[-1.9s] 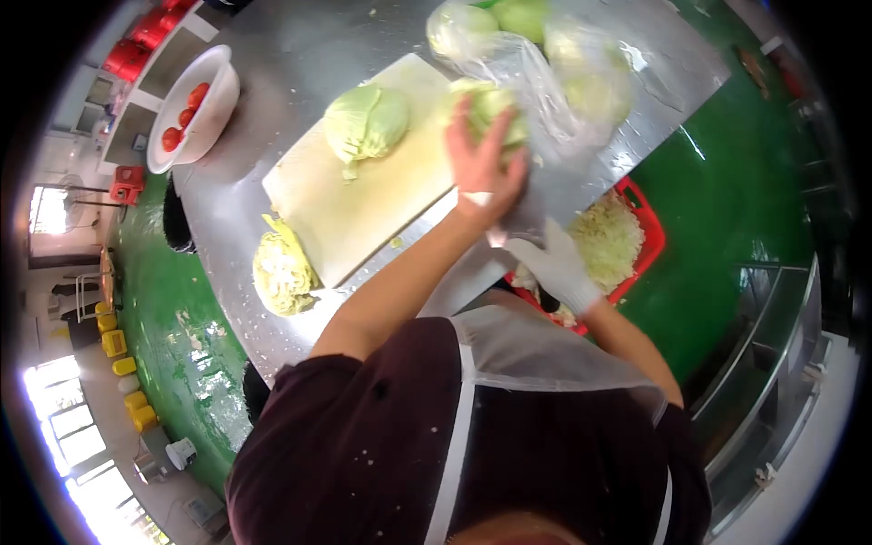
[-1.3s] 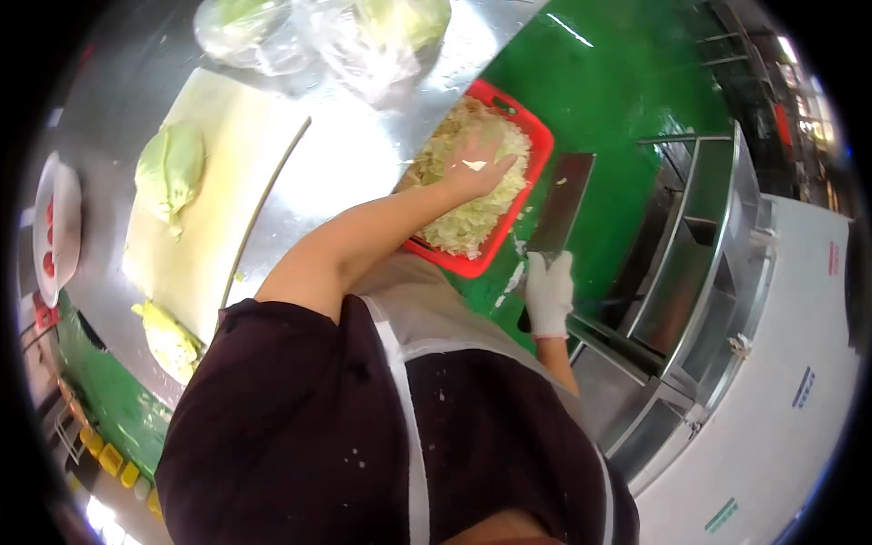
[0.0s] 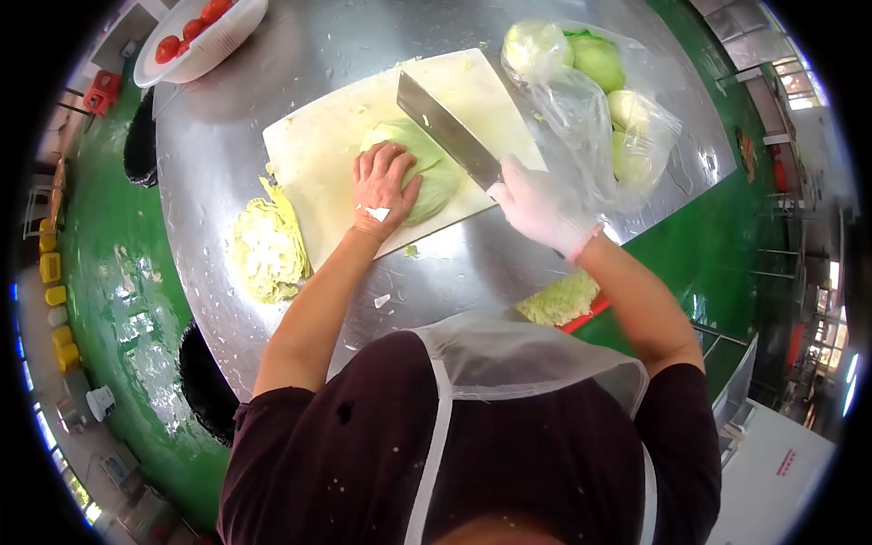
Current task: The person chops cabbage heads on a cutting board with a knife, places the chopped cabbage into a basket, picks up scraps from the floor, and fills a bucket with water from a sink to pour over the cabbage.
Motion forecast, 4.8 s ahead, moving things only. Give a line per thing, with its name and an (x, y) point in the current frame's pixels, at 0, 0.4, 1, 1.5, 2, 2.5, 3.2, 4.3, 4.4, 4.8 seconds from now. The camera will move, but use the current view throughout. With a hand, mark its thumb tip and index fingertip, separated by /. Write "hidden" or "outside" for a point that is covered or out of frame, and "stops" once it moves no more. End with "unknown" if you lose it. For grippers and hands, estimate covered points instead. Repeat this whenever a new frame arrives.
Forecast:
steel cleaver: (447, 131) (424, 129) (402, 142) (405, 165) (392, 144) (380, 173) (522, 174) (437, 113) (445, 114) (424, 122)
green cabbage half: (413, 170) (405, 167) (403, 168) (406, 163) (399, 170) (406, 160) (430, 157) (428, 144) stops
left hand: (416, 180)/(412, 160) (412, 176)/(409, 157) (397, 172)/(398, 163) (395, 175)/(393, 162) (379, 189)/(379, 180) (391, 195)/(389, 185) (385, 196)/(464, 151) (434, 190)/(395, 124) (437, 191)/(394, 125) (428, 187)/(386, 127)
right hand: (497, 188)/(514, 181) (462, 187)/(478, 180) (451, 196)/(463, 187) (470, 213)/(483, 202) (454, 208)/(466, 200) (435, 217)/(444, 212) (536, 243)/(544, 240) (495, 160)/(497, 156) (497, 159)/(500, 155) (483, 166)/(487, 159)

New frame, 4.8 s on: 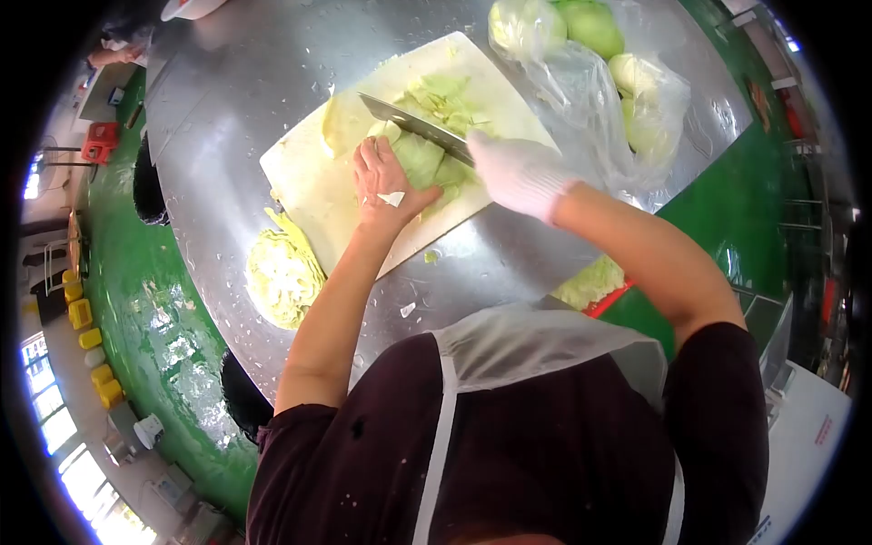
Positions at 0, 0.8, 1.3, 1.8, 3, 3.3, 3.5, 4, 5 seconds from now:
steel cleaver: (417, 128) (388, 136) (379, 154) (387, 173) (361, 190) (350, 221) (346, 206) (536, 101) (376, 199)
green cabbage half: (428, 142) (418, 152) (411, 146) (412, 148) (406, 157) (399, 162) (409, 154) (410, 131) (403, 141)
left hand: (436, 190)/(381, 137) (384, 168)/(376, 156) (381, 170)/(374, 164) (376, 168)/(371, 163) (354, 206)/(351, 202) (348, 226)/(346, 223) (353, 222)/(345, 216) (458, 196)/(408, 145) (349, 253)/(347, 235)
right hand: (486, 164)/(491, 156) (456, 170)/(461, 163) (449, 193)/(459, 184) (466, 213)/(472, 201) (432, 212)/(437, 202) (425, 239)/(433, 234) (409, 224)/(420, 219) (550, 177)/(566, 172) (439, 228)/(451, 213)

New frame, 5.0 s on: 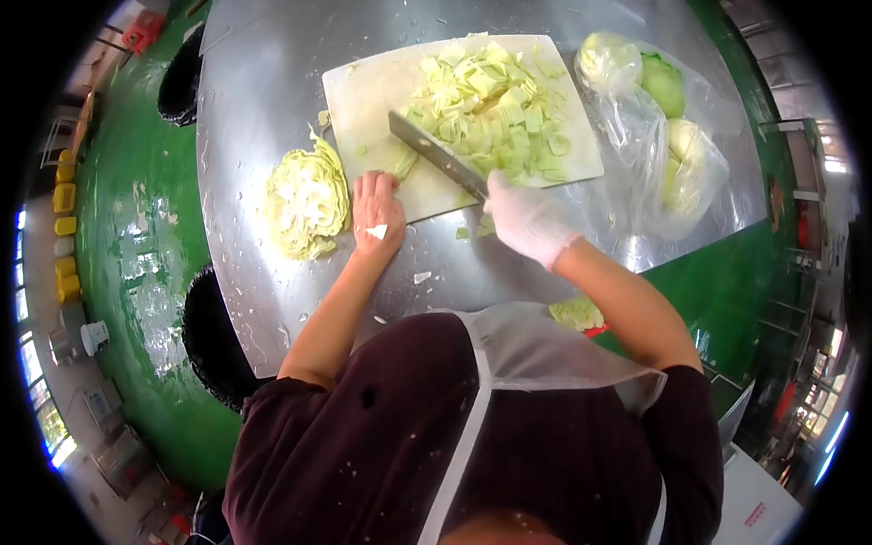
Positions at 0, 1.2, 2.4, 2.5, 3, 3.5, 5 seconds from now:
steel cleaver: (439, 155) (525, 53) (637, 216) (642, 217) (666, 243) (691, 295) (696, 274)
green cabbage half: (486, 113) (508, 115) (651, 269) (654, 265) (683, 271) (700, 317) hidden
left hand: (385, 200)/(391, 181) (468, 147)/(426, 70) (598, 294)/(620, 227) (605, 295)/(629, 231) (619, 310)/(653, 295) (579, 227)/(594, 187) (532, 234)/(549, 223)
right hand: (490, 204)/(504, 195) (569, 87)/(566, 86) (676, 248)/(671, 238) (679, 246)/(674, 237) (701, 251)/(697, 249) (720, 279)/(717, 266) (654, 306)/(655, 294)

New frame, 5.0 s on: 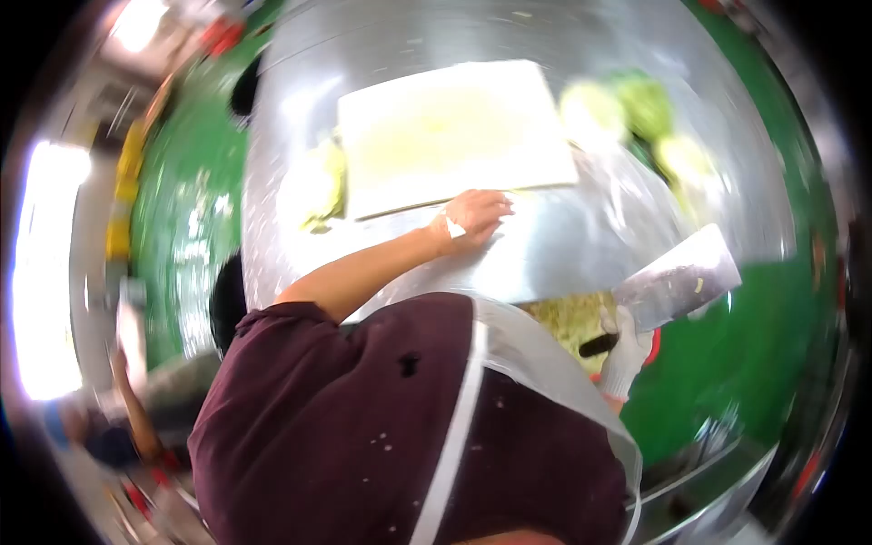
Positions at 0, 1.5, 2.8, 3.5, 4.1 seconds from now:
steel cleaver: (677, 278) (534, 152) (433, 109) (420, 157) (565, 171)
pale yellow cabbage half: (313, 188) (454, 160) (446, 167) (459, 157) (489, 155)
left hand: (491, 221)/(506, 210) (425, 199)/(447, 182) (411, 193)/(415, 180) (418, 227)/(426, 211) (459, 207)/(488, 142)
right hand: (624, 310)/(630, 300) (543, 204)/(552, 203) (475, 158)/(485, 155) (465, 196)/(473, 194) (568, 231)/(579, 233)

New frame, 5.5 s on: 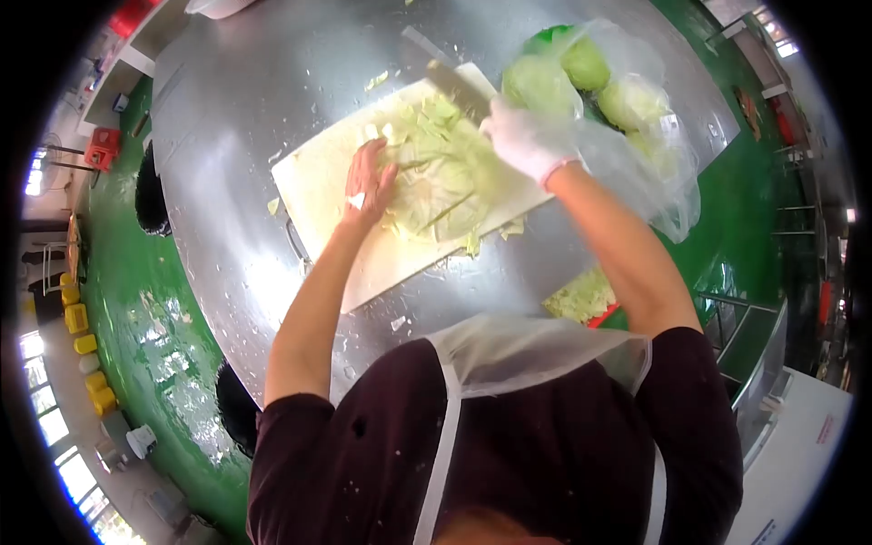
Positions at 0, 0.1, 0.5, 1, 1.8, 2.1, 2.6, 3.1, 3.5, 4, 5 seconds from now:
steel cleaver: (456, 89) (466, 102) (470, 139) (442, 139) (421, 163) (466, 152) (468, 148) (444, 142) (392, 161) (380, 168) (478, 162)
pale yellow cabbage half: (436, 174) (438, 175) (436, 182) (434, 171) (430, 181) (424, 188) (423, 187) (420, 186) (415, 177) (420, 185) (409, 193)
cabbage core piece: hidden hidden hidden hidden hidden hidden hidden hidden hidden (390, 200) (234, 406)
left hand: (397, 168)/(380, 142) (418, 180)/(395, 132) (451, 235)/(412, 169) (448, 213)/(388, 169) (442, 221)/(397, 179) (392, 185)/(424, 162) (411, 190)/(459, 188) (394, 190)/(350, 167) (373, 197)/(358, 186) (401, 206)/(385, 175) (213, 390)/(190, 390)
right hand: (492, 125)/(498, 124) (504, 132)/(513, 130) (519, 186)/(530, 178) (498, 164)/(503, 157) (480, 194)/(486, 186) (517, 186)/(520, 181) (512, 187)/(519, 184) (496, 184)/(503, 174) (445, 192)/(451, 185) (432, 196)/(437, 184) (493, 207)/(502, 203)

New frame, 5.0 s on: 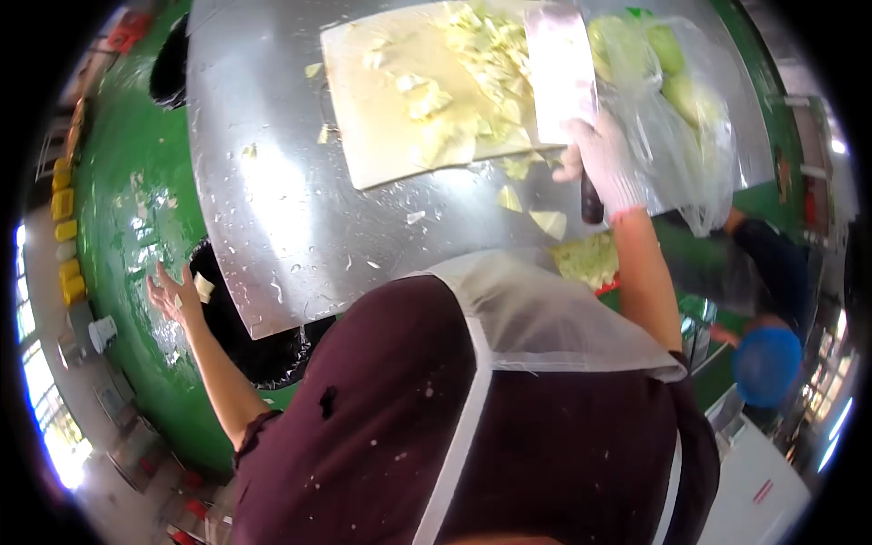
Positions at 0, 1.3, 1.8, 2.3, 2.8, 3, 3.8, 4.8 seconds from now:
steel cleaver: (561, 75) (485, 69) (558, 32) (519, 29) (592, 131) (601, 134) (552, 163) (670, 287)
pale yellow cabbage half: (466, 90) (466, 90) (486, 68) (513, 84) (533, 154) (532, 161) (537, 203) (645, 263)
left hand: (182, 265)/(158, 262) (405, 103)/(360, 71) (450, 136)/(399, 68) (497, 78)/(463, 6) (508, 162)/(491, 76) (521, 129)/(507, 73) (481, 216)/(490, 162) (619, 193)/(640, 170)
right hand: (565, 120)/(570, 123) (549, 133)/(558, 129) (582, 96)/(587, 96) (572, 68)/(572, 78) (621, 190)/(621, 191) (625, 190)/(627, 189) (614, 202)/(610, 196) (653, 326)/(657, 323)

